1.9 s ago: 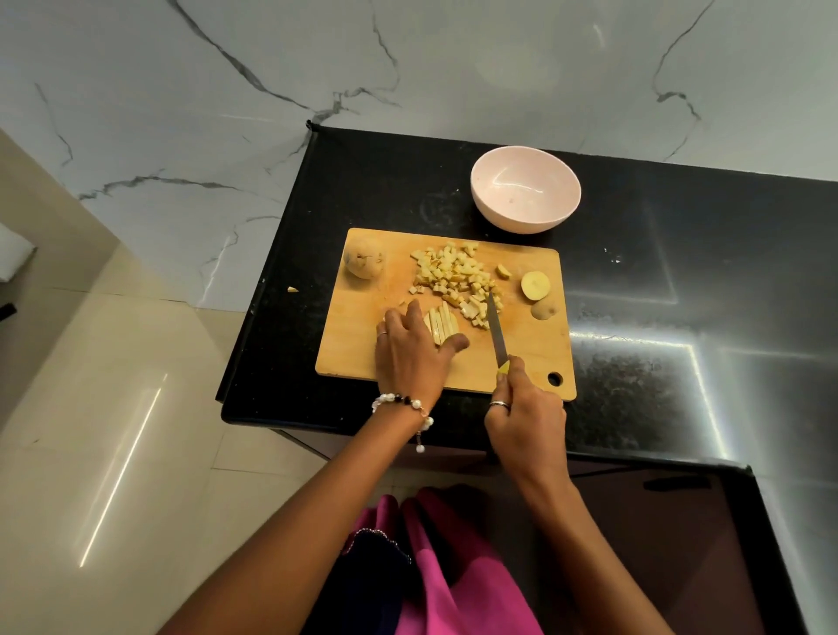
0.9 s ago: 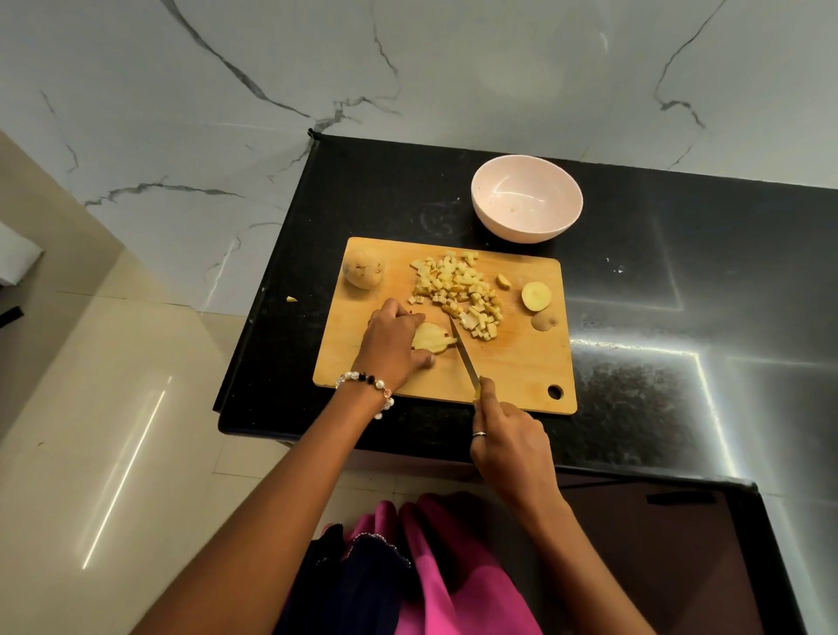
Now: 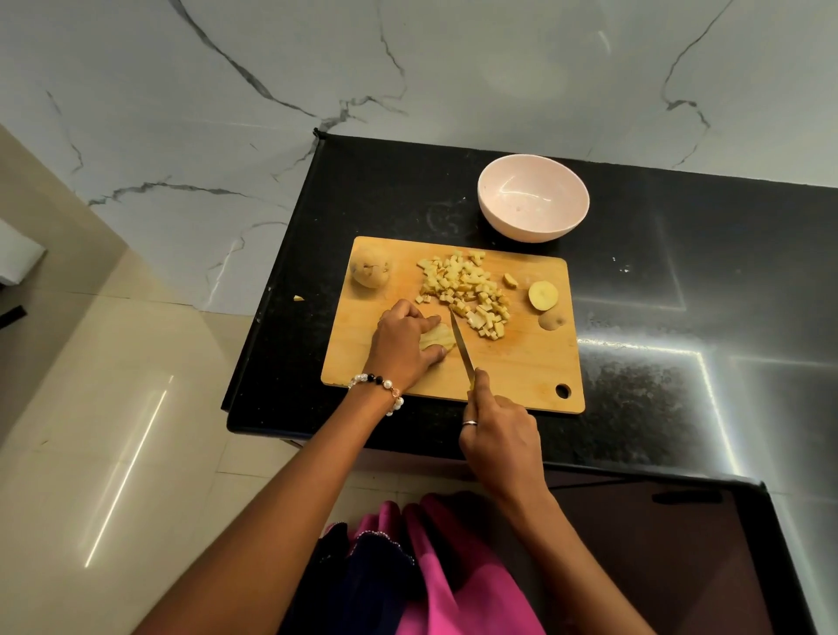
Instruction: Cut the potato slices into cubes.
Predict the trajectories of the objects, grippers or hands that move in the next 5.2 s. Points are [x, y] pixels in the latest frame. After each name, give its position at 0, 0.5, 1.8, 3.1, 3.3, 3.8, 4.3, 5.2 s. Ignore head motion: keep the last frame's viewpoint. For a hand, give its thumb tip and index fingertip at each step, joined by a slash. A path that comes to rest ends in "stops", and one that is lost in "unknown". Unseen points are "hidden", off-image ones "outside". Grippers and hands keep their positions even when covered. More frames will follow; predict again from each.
yellow-handled knife: [469, 365] [464, 377] [474, 363] [454, 366] [453, 362] [451, 360] [444, 349] [447, 361]
left hand: [447, 345]/[435, 310] [446, 343]/[437, 311] [442, 346]/[435, 313] [432, 353]/[426, 319] [430, 350]/[427, 318] [433, 347]/[421, 295] stops
right hand: [472, 399]/[479, 366] [473, 453]/[478, 401] [474, 416]/[485, 382] [454, 406]/[461, 377] [456, 406]/[464, 376] [450, 411]/[460, 375] [453, 416]/[457, 367] [449, 419]/[459, 377]

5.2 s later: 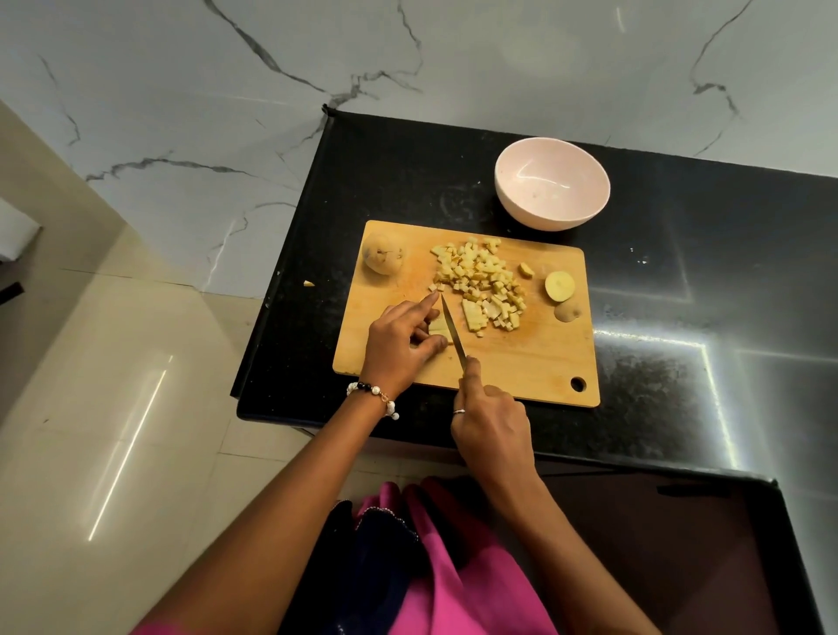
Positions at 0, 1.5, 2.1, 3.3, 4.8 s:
yellow-handled knife: [461, 352] [453, 366] [458, 350] [465, 345] [518, 320]
left hand: [444, 337]/[434, 287] [441, 337]/[431, 300] [436, 339]/[420, 283] [440, 337]/[424, 283] [434, 319]/[482, 290]
right hand: [462, 411]/[473, 368] [467, 451]/[469, 391] [460, 389]/[469, 362] [469, 406]/[477, 366] [543, 345]/[531, 314]

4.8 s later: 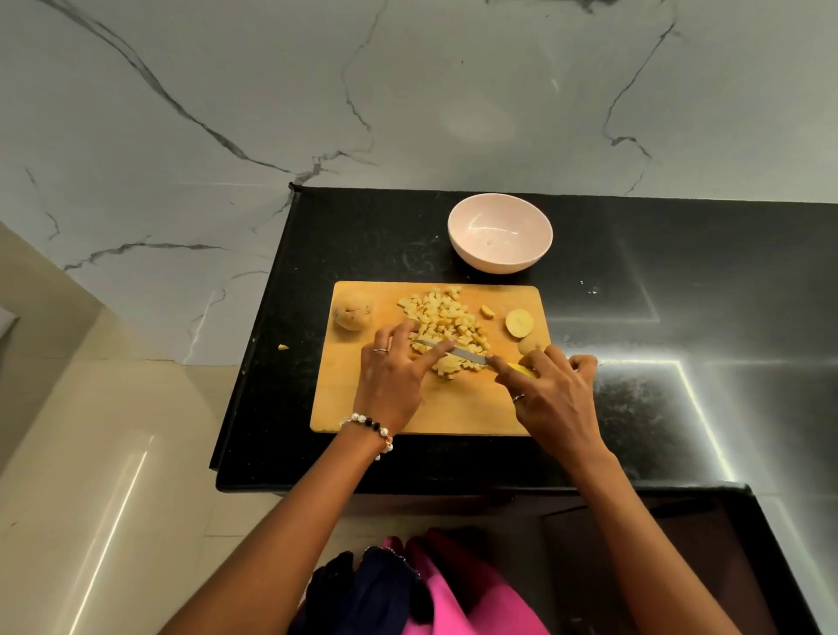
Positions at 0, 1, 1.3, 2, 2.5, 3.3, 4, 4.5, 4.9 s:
yellow-handled knife: [482, 360] [577, 317] [572, 319] [525, 358] [527, 384] [537, 405] [502, 427] [496, 418] [499, 427]
stack of round potato slices: [520, 323] [523, 323] [512, 305] [463, 378] [470, 390] [477, 400] stops
left hand: [404, 367]/[446, 335] [510, 338]/[535, 302] [522, 324]/[519, 281] [471, 405]/[476, 349] [463, 386]/[459, 375] [476, 407]/[484, 366] [490, 408]/[478, 365] stops
right hand: [509, 380]/[492, 353] [587, 338]/[570, 350] [581, 338]/[564, 354] [538, 375]/[524, 392] [537, 400]/[524, 420] [546, 427]/[535, 423] [501, 457]/[513, 441] [495, 489]/[511, 442] [491, 464]/[504, 445]

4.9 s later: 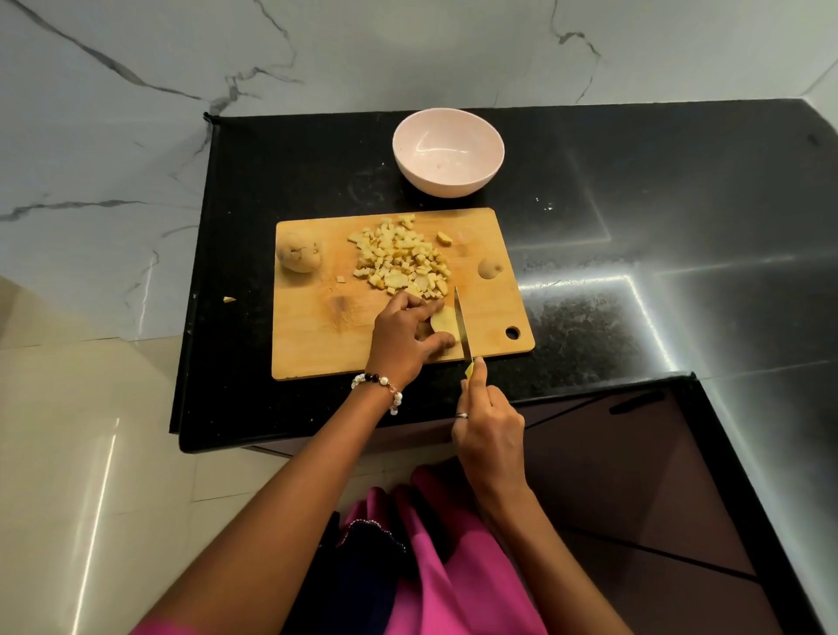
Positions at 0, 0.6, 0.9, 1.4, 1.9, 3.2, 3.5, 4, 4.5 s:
yellow-handled knife: [466, 350] [461, 345] [461, 355] [459, 350] [458, 363] [446, 343] [455, 368] [451, 352] [453, 368]
right hand: [461, 385]/[472, 367] [463, 397]/[474, 364] [469, 429]/[474, 379] [456, 381]/[465, 364] [466, 440]/[473, 390] [452, 417]/[463, 365] [455, 432]/[466, 391] [455, 415]/[467, 374] [457, 436]/[466, 394]

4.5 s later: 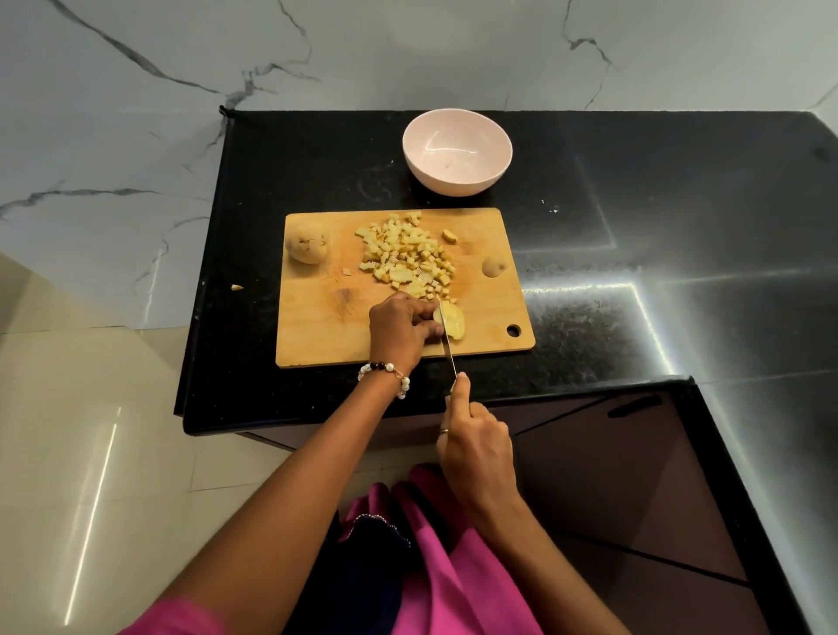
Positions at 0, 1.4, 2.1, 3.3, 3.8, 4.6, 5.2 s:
yellow-handled knife: [453, 363] [481, 341] [466, 342] [463, 323] [451, 336] [455, 337] [445, 348]
stack of round potato slices: [449, 321] [444, 321] [439, 318] [436, 319] [433, 316] stops
left hand: [442, 327]/[432, 300] [438, 333]/[443, 267] [443, 329]/[436, 286] [447, 328]/[437, 289] [442, 328]/[433, 293] [436, 326]/[425, 292] [434, 325]/[426, 299]
right hand: [455, 430]/[465, 389] [482, 371]/[487, 358] [465, 376]/[472, 360] [468, 380]/[475, 343] [455, 403]/[464, 358] [455, 364]/[461, 350] [465, 417]/[463, 369]

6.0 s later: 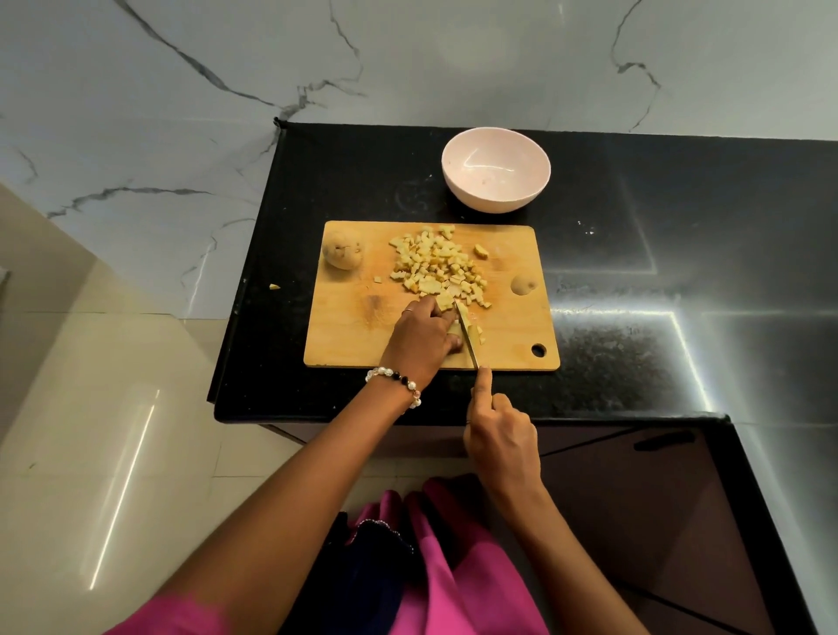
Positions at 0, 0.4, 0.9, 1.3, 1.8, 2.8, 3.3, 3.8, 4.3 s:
yellow-handled knife: [475, 361] [480, 347] [470, 350] [468, 358] [469, 368] [509, 346] [503, 349] [484, 298] [498, 281]
stack of round potato slices: [458, 329] [459, 328] [457, 329] [457, 329] [457, 331] [460, 322] [460, 322] [459, 287] hidden
left hand: [461, 329]/[453, 300] [464, 331]/[455, 300] [451, 334]/[442, 314] [453, 333]/[445, 316] [454, 330]/[443, 313] [407, 318]/[426, 296] [386, 316]/[413, 294] [387, 317]/[409, 299] [415, 300]/[452, 263]
right hand: [490, 432]/[491, 382] [488, 417]/[495, 370] [470, 392]/[480, 368] [481, 429]/[485, 380] [489, 451]/[486, 392] [547, 365]/[527, 342] [554, 363]/[524, 343] [519, 306]/[504, 293] [541, 289]/[514, 274]

